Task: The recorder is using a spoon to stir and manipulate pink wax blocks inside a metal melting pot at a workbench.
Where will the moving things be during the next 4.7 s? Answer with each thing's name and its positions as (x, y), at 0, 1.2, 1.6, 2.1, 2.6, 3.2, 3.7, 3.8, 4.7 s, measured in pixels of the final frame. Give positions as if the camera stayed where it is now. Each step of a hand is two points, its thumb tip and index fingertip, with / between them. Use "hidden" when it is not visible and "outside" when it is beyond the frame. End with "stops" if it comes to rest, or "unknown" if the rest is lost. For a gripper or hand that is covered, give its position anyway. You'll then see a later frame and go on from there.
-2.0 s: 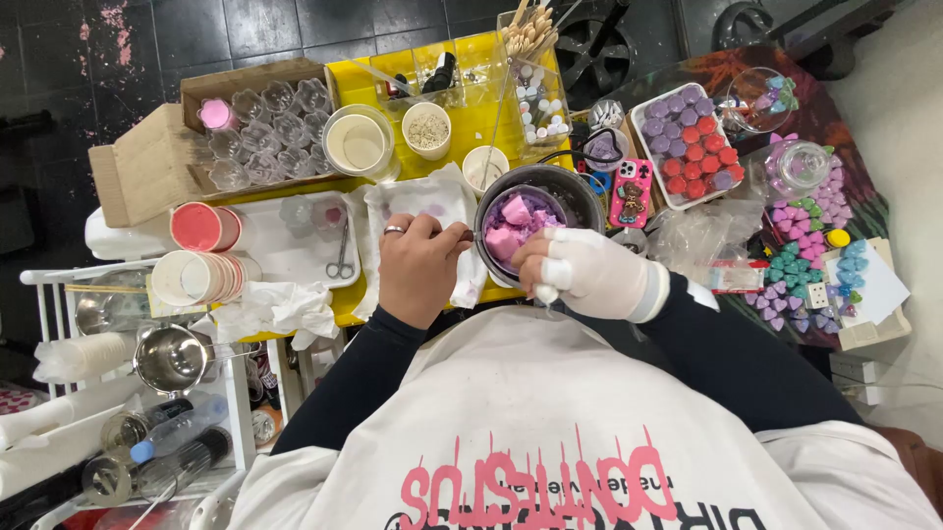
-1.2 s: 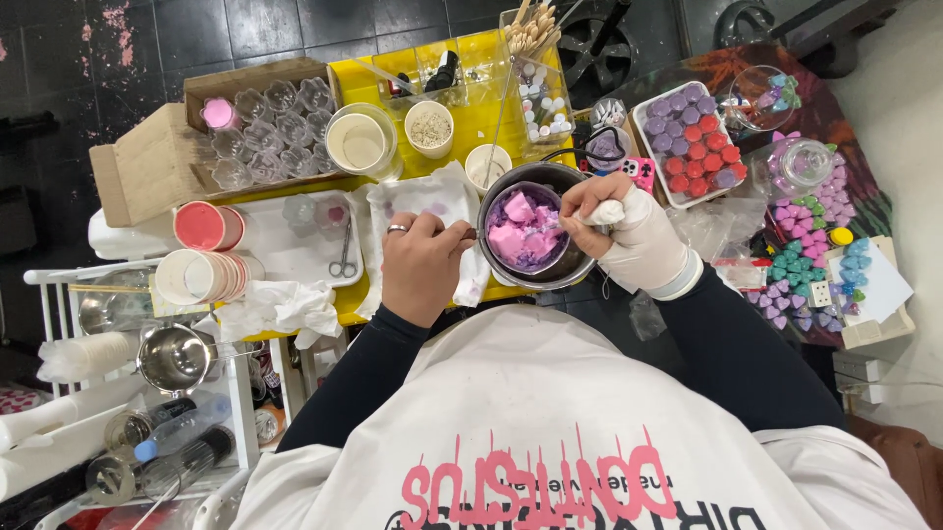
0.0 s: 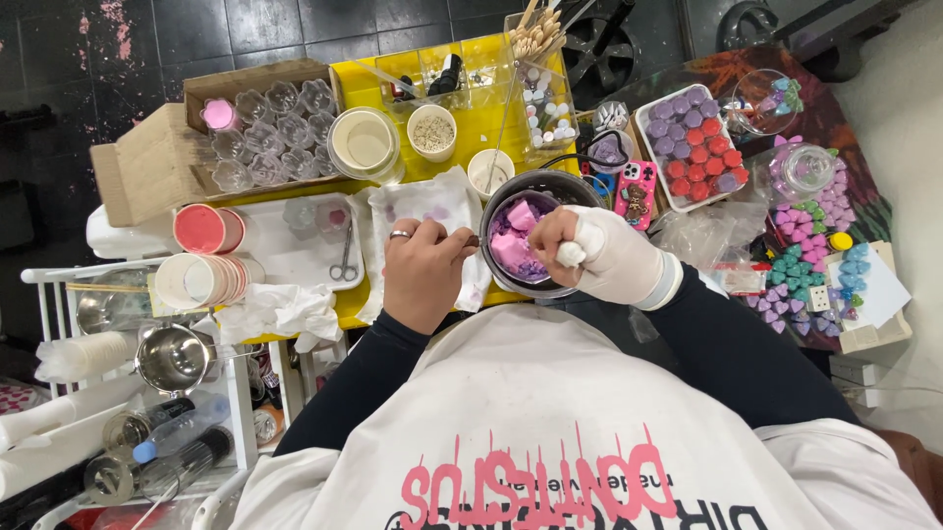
metal spoon with white-wrapped handle: (554, 247) (575, 236) (572, 239) (544, 262) (581, 213) (537, 280) (541, 278) (551, 267) (537, 283)
right hand: (544, 267)/(554, 257) (565, 243)/(585, 232) (560, 249)/(578, 240) (536, 290)/(537, 284) (581, 208)/(598, 195) (544, 325)/(538, 319) (555, 312)/(547, 309) (559, 285)/(554, 281) (543, 332)/(533, 322)

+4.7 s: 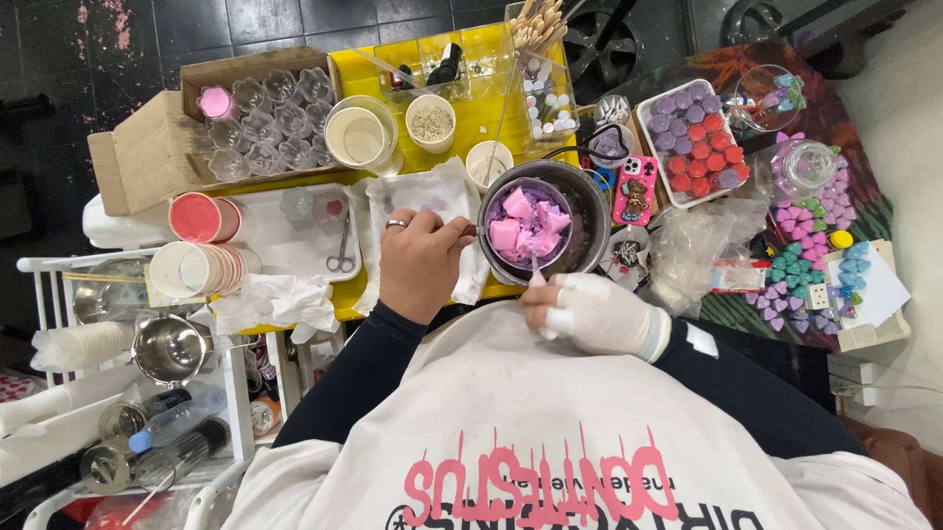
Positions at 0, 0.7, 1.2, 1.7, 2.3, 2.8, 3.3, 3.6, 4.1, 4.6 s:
metal spoon with white-wrapped handle: (538, 280) (570, 223) (559, 210) (566, 274) (583, 221) (566, 278) (583, 236) (583, 244) (580, 247) (566, 264)
right hand: (544, 330)/(534, 320) (555, 232)/(566, 210) (551, 218)/(557, 203) (558, 299)/(575, 285) (581, 195)/(590, 201) (557, 283)/(589, 281) (583, 214)/(600, 226) (577, 246)/(602, 242) (588, 232)/(609, 236) (553, 250)/(579, 263)

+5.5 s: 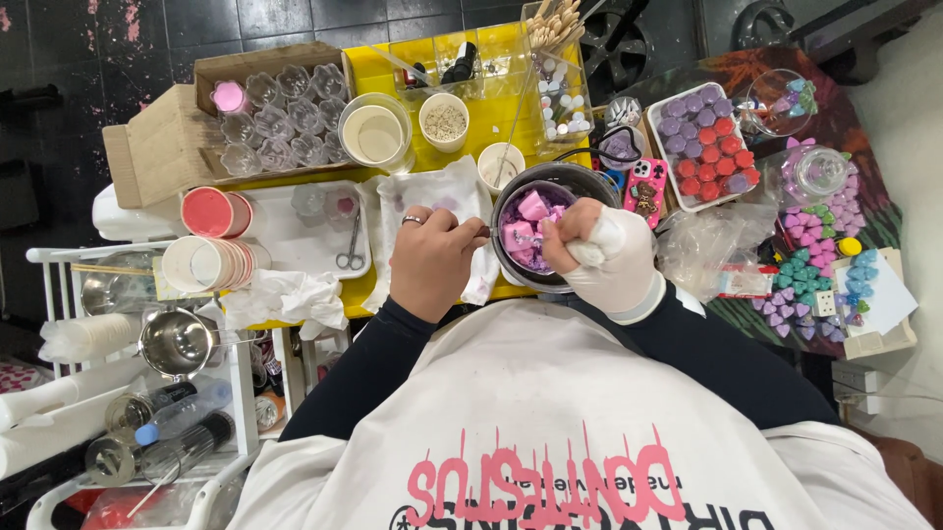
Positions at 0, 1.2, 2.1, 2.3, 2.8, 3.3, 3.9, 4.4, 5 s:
metal spoon with white-wrapped handle: (563, 246) (588, 243) (599, 227) (587, 233) (609, 225) (599, 242) (577, 239) (580, 235) (571, 241)
right hand: (543, 228)/(573, 245) (583, 229)/(602, 246) (600, 204)/(624, 223) (575, 218)/(599, 235) (609, 237)/(631, 220) (587, 240)/(612, 242) (566, 241)/(585, 235) (569, 242)/(586, 228) (561, 251)/(575, 238)

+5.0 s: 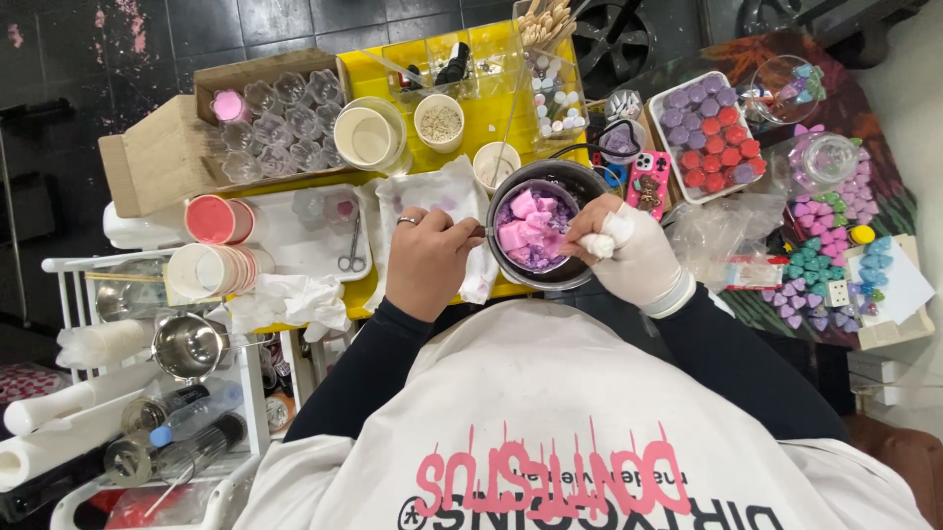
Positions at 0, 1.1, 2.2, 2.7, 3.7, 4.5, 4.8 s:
metal spoon with white-wrapped handle: (572, 240) (585, 256) (567, 244) (569, 259) (579, 223) (564, 235) (591, 208)
right hand: (561, 251)/(575, 237) (567, 250)/(590, 259) (556, 247)/(573, 241) (566, 271)/(571, 262) (566, 210)/(591, 219) (552, 237)/(579, 232) (582, 188)/(602, 200)

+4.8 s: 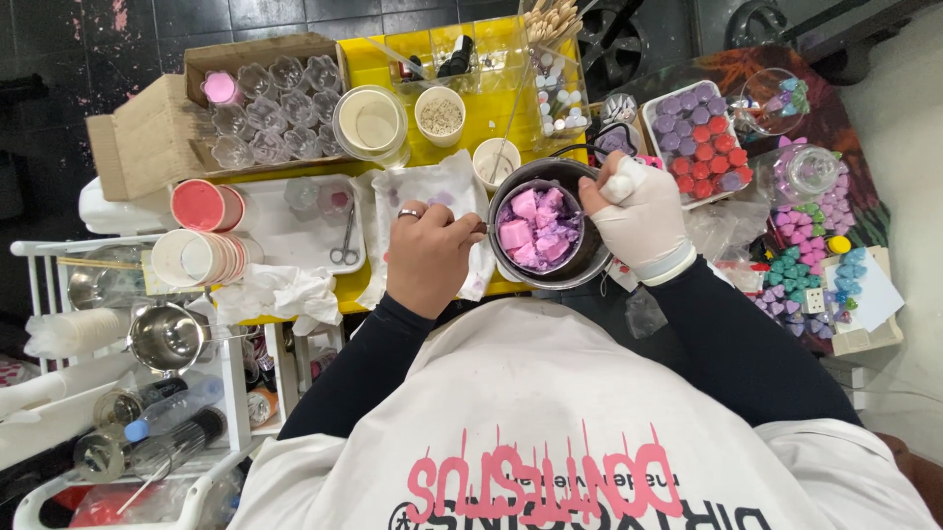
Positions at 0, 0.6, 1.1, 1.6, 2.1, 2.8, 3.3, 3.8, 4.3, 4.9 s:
metal spoon with white-wrapped handle: (589, 208) (572, 252) (573, 233) (594, 233) (598, 233) (594, 239) (581, 236) (588, 239) (573, 250) (583, 241)
right hand: (581, 187)/(600, 200) (565, 239)/(588, 258) (560, 237)/(593, 240) (588, 210)/(598, 237) (603, 250)/(612, 241) (595, 254)/(605, 247) (569, 250)/(589, 245) (589, 255)/(600, 249) (568, 273)/(586, 262) (581, 260)/(603, 250)

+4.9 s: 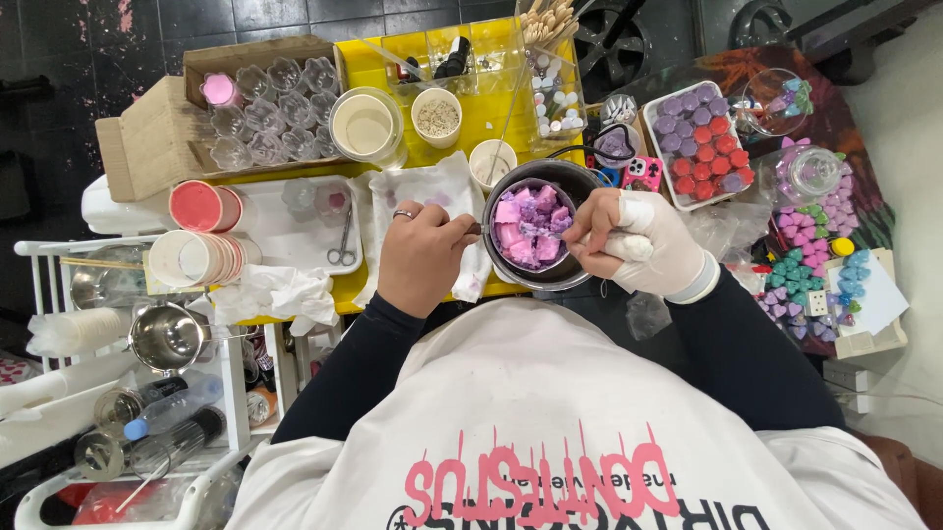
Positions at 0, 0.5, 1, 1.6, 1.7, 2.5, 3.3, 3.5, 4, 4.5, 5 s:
metal spoon with white-wrapped handle: (581, 238) (549, 234) (536, 232) (556, 229) (559, 229) (566, 254) (548, 232) (571, 226) (544, 256) (590, 234) (594, 219)
right hand: (579, 257)/(601, 247) (544, 259)/(550, 240) (522, 250)/(524, 233) (549, 250)/(561, 237) (559, 252)/(571, 238) (561, 274)/(574, 267) (548, 251)/(561, 243) (565, 239)/(581, 233) (537, 266)/(552, 265) (594, 253)/(610, 247) (582, 222)/(608, 212)

